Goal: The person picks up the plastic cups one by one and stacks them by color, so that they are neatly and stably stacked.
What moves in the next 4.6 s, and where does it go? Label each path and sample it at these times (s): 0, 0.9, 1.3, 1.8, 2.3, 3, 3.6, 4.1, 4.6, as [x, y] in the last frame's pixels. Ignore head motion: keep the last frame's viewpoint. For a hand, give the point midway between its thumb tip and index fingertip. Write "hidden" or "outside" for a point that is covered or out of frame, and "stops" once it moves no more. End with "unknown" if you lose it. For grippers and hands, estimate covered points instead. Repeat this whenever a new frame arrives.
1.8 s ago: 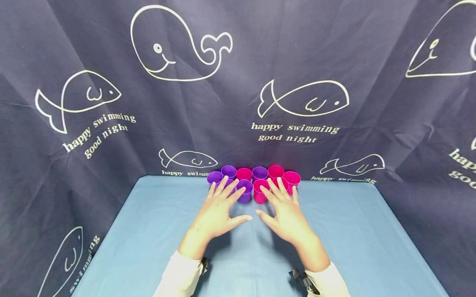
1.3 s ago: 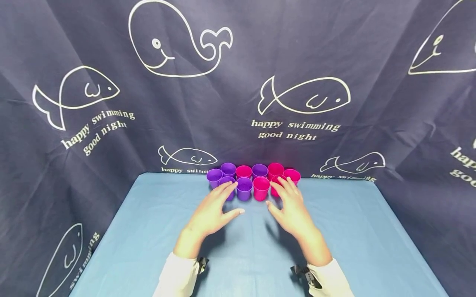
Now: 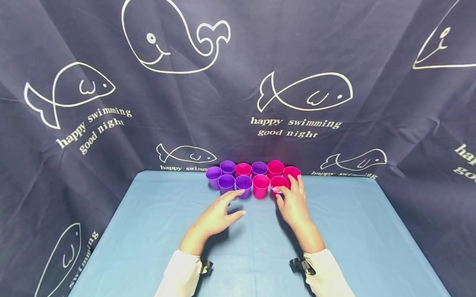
pink plastic cup: [279, 185] [275, 198] [265, 201] [250, 203] [244, 203] [244, 204] [242, 203] [241, 202] [245, 193]
right hand: [282, 194] [285, 197] [277, 200] [264, 205] [256, 206] [266, 188] [271, 181] stops

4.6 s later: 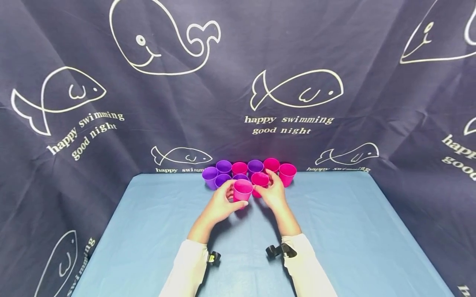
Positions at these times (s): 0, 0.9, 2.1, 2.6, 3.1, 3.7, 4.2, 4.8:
pink plastic cup: [242, 192] [243, 201] [240, 205] [240, 206] stops
pink plastic cup: [260, 183] [264, 174] [253, 183] [250, 186] [247, 190] [245, 194] [242, 198] [241, 199]
left hand: [248, 194] [250, 202] [249, 203] stops
right hand: [264, 178] [274, 166] [262, 174] [257, 178] [254, 182] [249, 189] [246, 195] [260, 181]

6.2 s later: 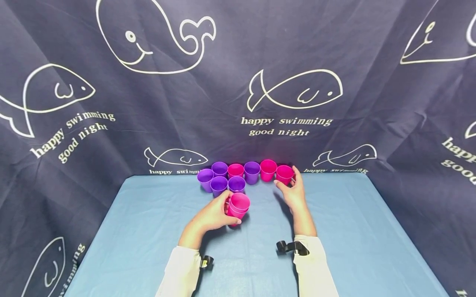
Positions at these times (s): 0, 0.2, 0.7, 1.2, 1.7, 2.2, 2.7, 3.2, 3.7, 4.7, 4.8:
pink plastic cup: [284, 176] [284, 176] [284, 178] [281, 182] [276, 181] [266, 183] [259, 186] [252, 188] [249, 191] [244, 197] [244, 198]
right hand: [290, 174] [290, 175] [291, 176] [287, 175] [284, 175] [274, 176] [268, 177] [259, 179] [255, 183] [249, 194] [248, 195]

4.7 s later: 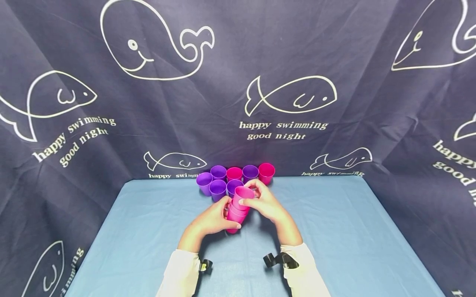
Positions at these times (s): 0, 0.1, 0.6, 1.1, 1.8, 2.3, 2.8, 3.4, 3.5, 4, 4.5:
right hand: [247, 196] [246, 197] [245, 200] [243, 201] [242, 198] [268, 181] [276, 179] [273, 178] [272, 178] [271, 180] [272, 183]

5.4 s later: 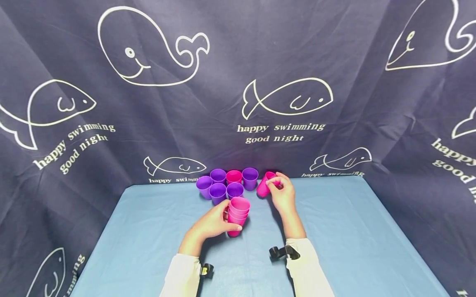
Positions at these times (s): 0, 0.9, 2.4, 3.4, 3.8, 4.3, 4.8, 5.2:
pink plastic cup: [266, 184] [264, 190] [249, 199] [242, 204] stops
right hand: [274, 183] [271, 177] [249, 192] [239, 200] [237, 201] stops

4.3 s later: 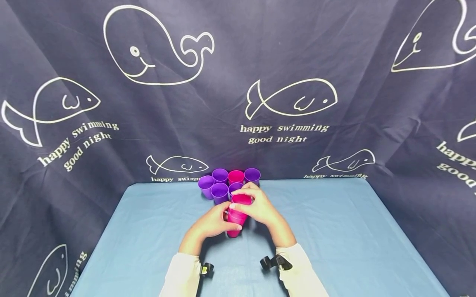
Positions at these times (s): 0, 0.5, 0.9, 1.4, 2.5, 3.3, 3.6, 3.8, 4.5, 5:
pink plastic cup: [241, 205] [240, 205] [241, 205] [242, 204] [234, 211] stops
right hand: [236, 201] [236, 201] [236, 202] [239, 198] [250, 179] [234, 174] [233, 177] [233, 180] [234, 177] [241, 171]

